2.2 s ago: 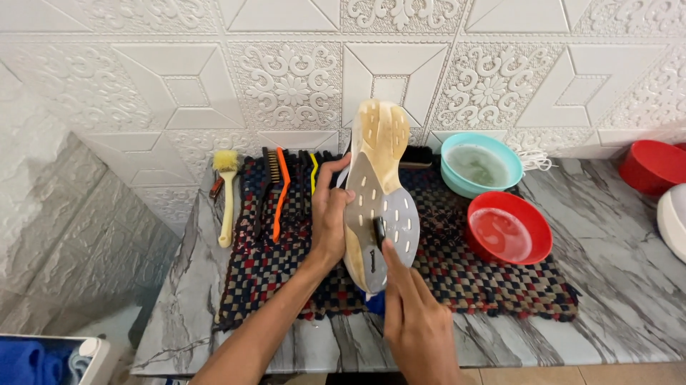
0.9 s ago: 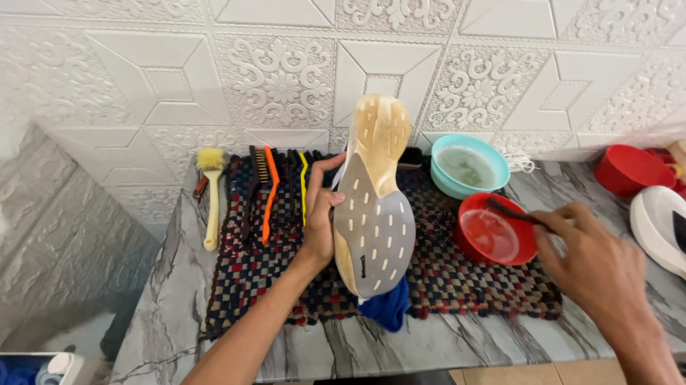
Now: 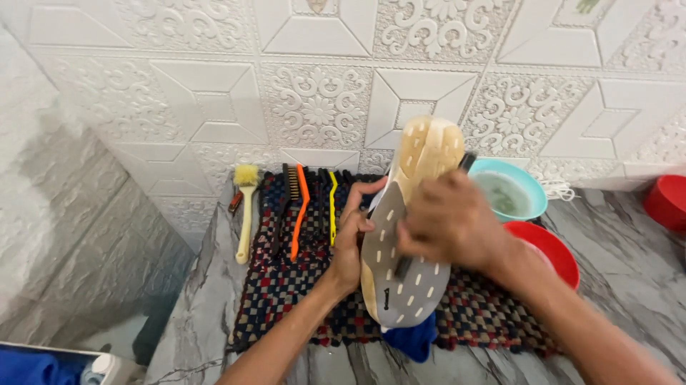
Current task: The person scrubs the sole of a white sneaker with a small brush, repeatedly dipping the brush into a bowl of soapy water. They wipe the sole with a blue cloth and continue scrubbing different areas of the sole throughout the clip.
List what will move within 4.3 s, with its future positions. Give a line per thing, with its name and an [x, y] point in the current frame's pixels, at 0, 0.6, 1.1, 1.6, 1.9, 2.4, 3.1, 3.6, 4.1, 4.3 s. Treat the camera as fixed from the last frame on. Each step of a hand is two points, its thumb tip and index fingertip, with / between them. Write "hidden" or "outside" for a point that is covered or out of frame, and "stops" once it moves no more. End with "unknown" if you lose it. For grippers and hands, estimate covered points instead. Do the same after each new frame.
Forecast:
small black scrubbing brush: [433, 217] [425, 241] [473, 195] [520, 177] [519, 186] [556, 192] [549, 230] [442, 201] [440, 190] [432, 207]
right hand: [395, 224]/[425, 234] [387, 239]/[412, 257] [431, 192]/[460, 211] [530, 182]/[530, 175] [523, 193]/[519, 183] [566, 201]/[567, 185] [570, 243]/[557, 225] [409, 202]/[438, 221] [404, 195]/[432, 205] [397, 217]/[424, 227]

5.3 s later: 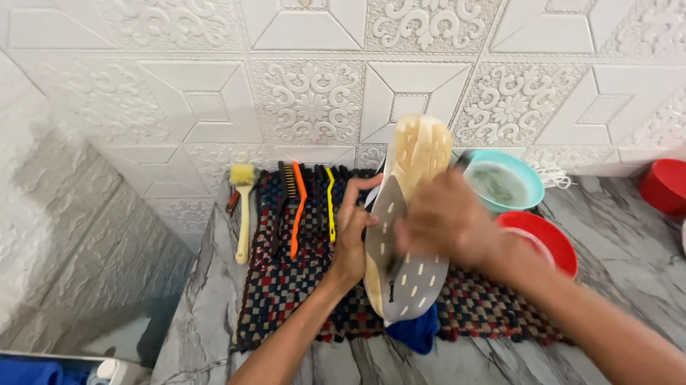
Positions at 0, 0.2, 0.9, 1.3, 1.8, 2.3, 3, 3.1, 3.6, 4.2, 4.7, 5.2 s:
small black scrubbing brush: [429, 214] [452, 168] [443, 187] [422, 236] [441, 197] [435, 202] [442, 187] [430, 230] [538, 160] [569, 203] [557, 229] [452, 169]
right hand: [400, 221]/[428, 238] [412, 186]/[445, 185] [408, 191]/[428, 200] [405, 228]/[427, 261] [400, 195]/[439, 223] [417, 197]/[430, 226] [408, 182]/[428, 203] [402, 221]/[430, 247] [545, 171]/[542, 156] [585, 214]/[583, 195] [577, 242]/[563, 225] [419, 168]/[444, 189]

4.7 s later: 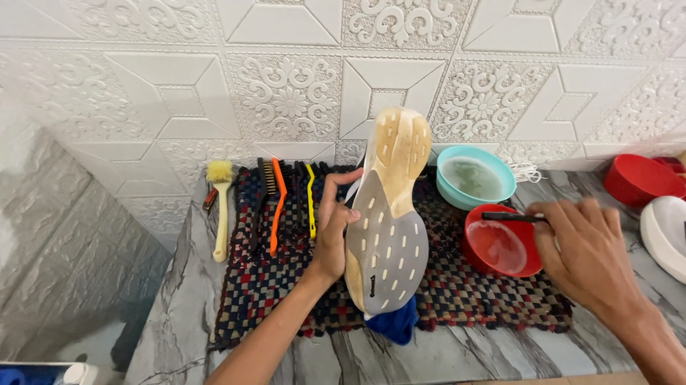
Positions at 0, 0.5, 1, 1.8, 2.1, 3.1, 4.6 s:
small black scrubbing brush: [527, 218] [426, 162] [423, 172] [430, 167] [439, 152] [436, 166] [412, 230]
right hand: [545, 229]/[532, 214] [395, 162]/[420, 182] [385, 186]/[412, 206] [398, 166]/[418, 188] [403, 164]/[425, 189] [405, 163]/[426, 186] [373, 238]/[402, 249]

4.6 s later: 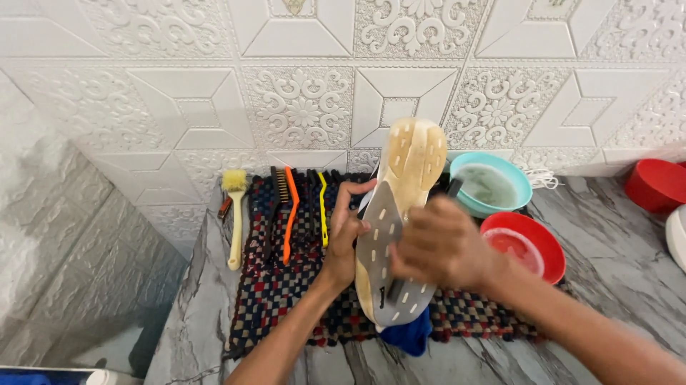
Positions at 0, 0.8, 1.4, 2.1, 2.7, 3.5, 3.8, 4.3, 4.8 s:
white sneaker with grey and tan sole: [399, 217] [397, 219] [393, 220] [343, 181] [346, 181] [358, 168] [323, 173] [301, 168] [301, 169]
small black scrubbing brush: [424, 241] [450, 180] [428, 251] [420, 232] hidden hidden [426, 258] stops
blue cloth: [408, 334] [408, 334] [408, 334] [408, 334] [419, 275] [362, 246] [347, 285] [331, 292] [390, 332]
left hand: [365, 221]/[371, 190] [364, 221]/[368, 187] [362, 220]/[368, 183] [307, 194]/[307, 160] [312, 196]/[311, 159] [327, 212]/[320, 170] [296, 197]/[283, 161] [267, 187]/[262, 162] [260, 187]/[256, 161]
right hand: [385, 248]/[415, 260] [419, 177]/[441, 199] [393, 247]/[420, 265] [420, 241]/[424, 226] [453, 254]/[454, 242] [355, 223]/[352, 194] [355, 292]/[345, 272] [339, 314]/[330, 294] [379, 257]/[377, 247]

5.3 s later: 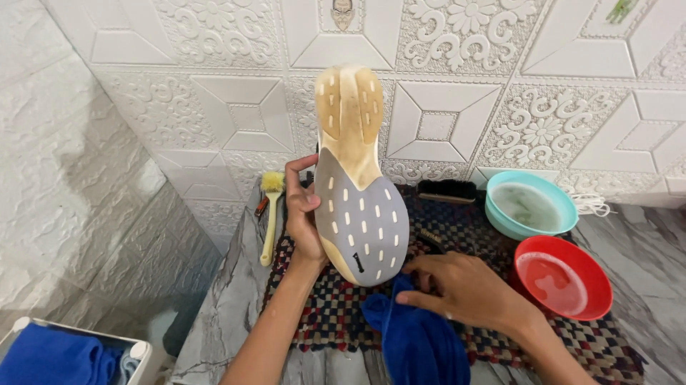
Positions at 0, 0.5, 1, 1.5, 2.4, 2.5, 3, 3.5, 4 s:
white sneaker with grey and tan sole: [357, 178] [353, 174] [345, 175] [399, 209] stops
small black scrubbing brush: [431, 240] [431, 240] [443, 233] [455, 227] [576, 215] [604, 233] [566, 252] [464, 194] [466, 198]
left hand: [319, 197]/[319, 165] [312, 200]/[307, 161] [300, 202]/[299, 162] [363, 222]/[364, 182] [365, 213]/[367, 185] [367, 214]/[368, 185] [370, 207]/[382, 169] [369, 213]/[379, 170] [363, 210]/[372, 172]
right hand: [399, 298]/[404, 276] [424, 268]/[432, 264] [426, 246]/[430, 233] [451, 247]/[464, 243] [583, 219]/[582, 212] [623, 238]/[610, 229] [586, 274]/[578, 250] [426, 236]/[429, 212] [412, 235]/[450, 224]

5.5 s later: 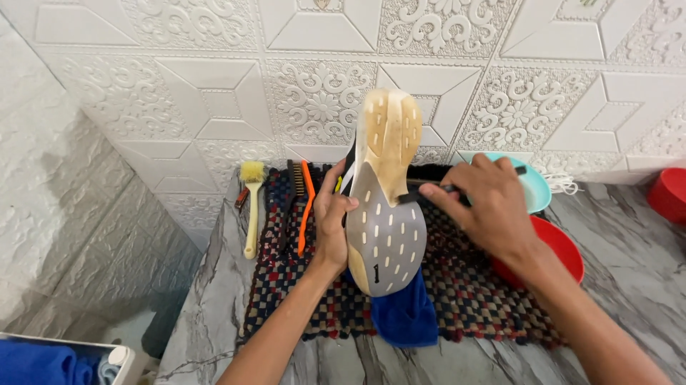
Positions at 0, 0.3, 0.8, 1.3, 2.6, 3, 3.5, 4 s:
small black scrubbing brush: [450, 188] [455, 188] [450, 195] [428, 244] [584, 243] [470, 250] [443, 205] [450, 197]
right hand: [425, 191]/[449, 194] [424, 192]/[453, 197] [419, 198]/[442, 203] [404, 244]/[434, 248] [605, 260]/[594, 240] [447, 247]/[475, 273] [391, 209]/[420, 218] [397, 265]/[420, 263]

